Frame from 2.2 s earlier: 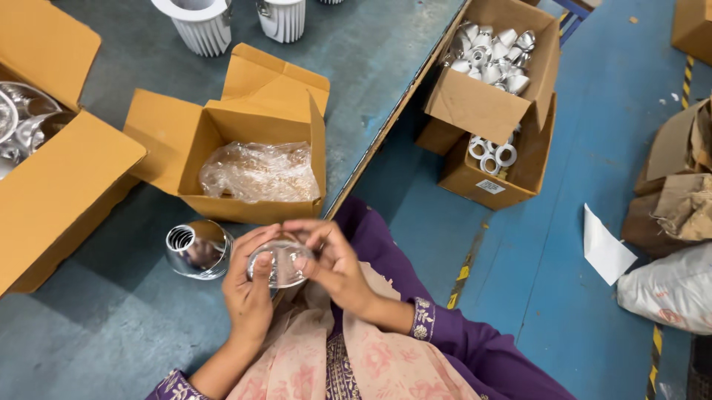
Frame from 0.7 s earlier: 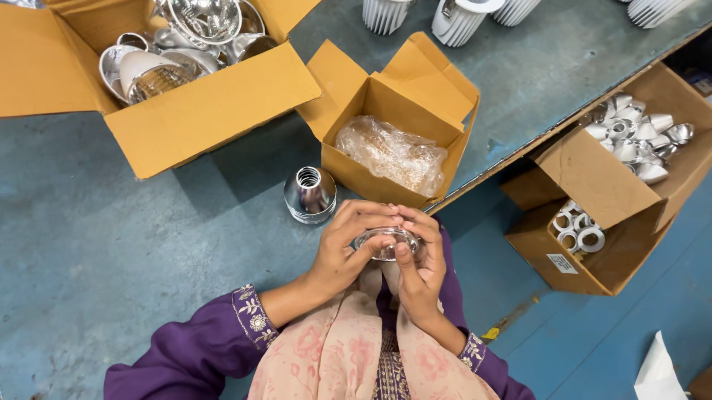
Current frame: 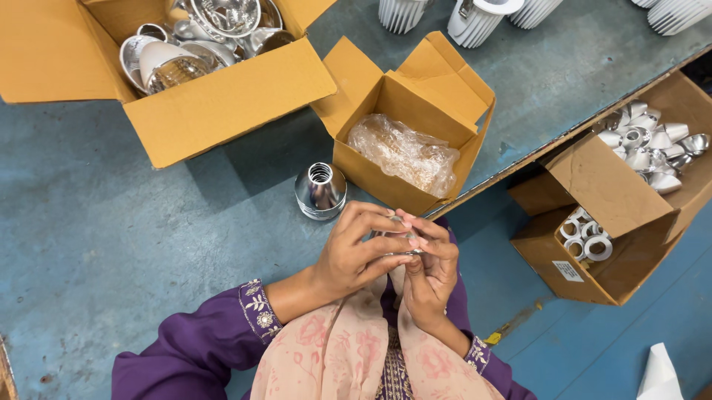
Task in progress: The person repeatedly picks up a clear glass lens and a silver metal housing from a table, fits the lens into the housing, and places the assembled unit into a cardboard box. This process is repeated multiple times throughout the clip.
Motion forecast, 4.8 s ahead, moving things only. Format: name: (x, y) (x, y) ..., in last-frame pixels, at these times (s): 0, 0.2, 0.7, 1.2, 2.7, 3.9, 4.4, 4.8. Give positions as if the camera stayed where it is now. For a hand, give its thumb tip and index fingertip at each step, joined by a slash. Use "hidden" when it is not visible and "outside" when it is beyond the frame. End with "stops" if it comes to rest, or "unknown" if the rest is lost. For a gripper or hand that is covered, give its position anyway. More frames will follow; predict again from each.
silver reflector housing with lens: (407, 239) (407, 239) (410, 239) (409, 245) (196, 36) (213, 33) stops
small cardboard box of plastic-wrapped lenses: (405, 144) (405, 144) (405, 144) (405, 144) (405, 144) (405, 158) (394, 177) (398, 185)
left hand: (406, 263)/(407, 242) (407, 260)/(409, 241) (408, 262)/(403, 242) (410, 267)/(405, 250) (198, 55)/outside (367, 221)/(375, 213) (345, 229)/(360, 220) (347, 236)/(359, 227)
right hand: (409, 257)/(420, 243) (409, 257)/(419, 243) (416, 264)/(418, 250) (416, 266)/(416, 254) (413, 263)/(398, 256) (494, 255)/(526, 217) (419, 295)/(469, 253) (394, 286)/(466, 227)

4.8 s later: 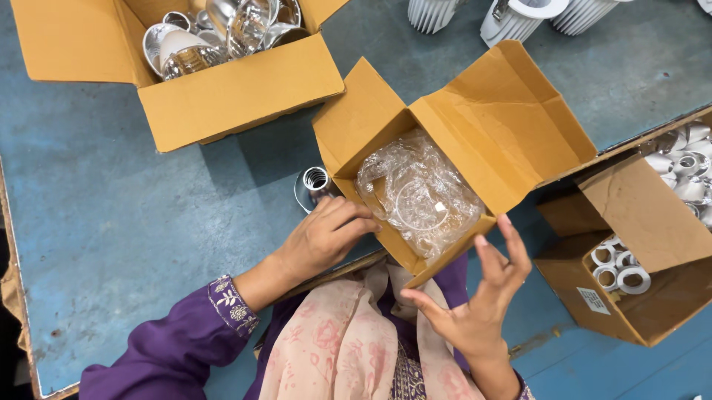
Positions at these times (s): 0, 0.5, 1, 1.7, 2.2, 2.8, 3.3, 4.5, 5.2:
silver reflector housing: (315, 187) (315, 187) (315, 187) (315, 187) (315, 187) (315, 187) (321, 170) (392, 258) (393, 259)
clear glass lens: hidden hidden hidden (371, 215) (356, 209) (282, 202) (243, 174) (375, 256) (376, 256)
small cardboard box of plastic-wrapped lenses: (418, 187) (433, 162) (424, 156) stops
left hand: (362, 233)/(374, 225) (384, 199)/(386, 183) (407, 149)/(405, 143) (349, 212)/(356, 209) (331, 207)/(336, 179) (237, 209)/(293, 167) (217, 189)/(252, 137) (360, 283)/(382, 222) (363, 285)/(383, 224)
right hand: (403, 289)/(484, 236) (437, 243)/(508, 181) (463, 230)/(524, 187) (352, 236)/(390, 169) (333, 242)/(376, 168) (312, 246)/(333, 162) (315, 202)/(342, 145) (382, 283)/(415, 262) (381, 285)/(414, 261)

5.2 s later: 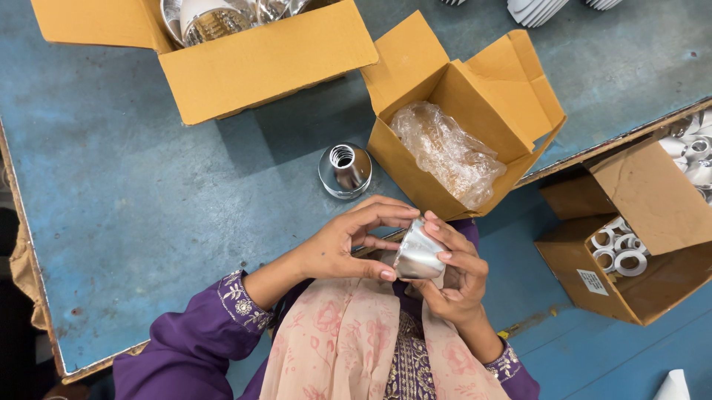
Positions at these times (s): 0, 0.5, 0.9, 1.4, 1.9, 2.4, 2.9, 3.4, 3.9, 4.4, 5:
silver reflector housing: (421, 252) (407, 224) (427, 231) (425, 243) (406, 219) (391, 230) (387, 215) (398, 217) (408, 231) (415, 226) (287, 38)
clear glass lens: (403, 249) (405, 225) (427, 232) (425, 247) (405, 230) (391, 233) (389, 215) (398, 217) (407, 243) (413, 238) (284, 47)
left hand: (390, 279)/(412, 215) (399, 263)/(421, 210) (412, 247)/(414, 190) (407, 250)/(416, 215) (402, 234)/(407, 203) (399, 231)/(403, 213) (381, 187)/(402, 181) (390, 195)/(402, 188) (407, 258)/(411, 222) (404, 249)/(407, 220) (274, 61)/(247, 35)
right hand: (405, 277)/(443, 255) (410, 266)/(437, 216) (432, 236)/(444, 207) (434, 240)/(436, 228) (434, 234)/(435, 224) (415, 244)/(419, 232) (425, 232)/(429, 204) (431, 234)/(427, 198) (423, 253)/(426, 208) (422, 250)/(420, 218) (433, 268)/(450, 201)

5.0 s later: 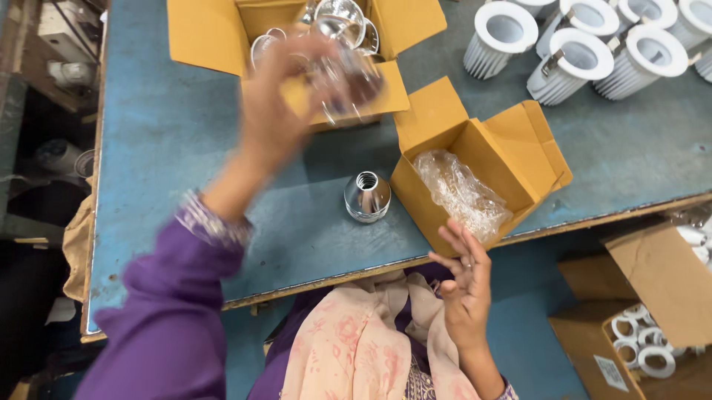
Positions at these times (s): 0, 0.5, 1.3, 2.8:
silver reflector housing: (343, 80) (308, 49) outside outside
clear glass lens: (339, 87) (304, 52) outside outside
silver reflector housing: (367, 196) (367, 196) (360, 151) (550, 312)
right hand: (443, 283)/(465, 228) (428, 276)/(443, 235) (525, 278)/(538, 254) (577, 346)/(550, 270)

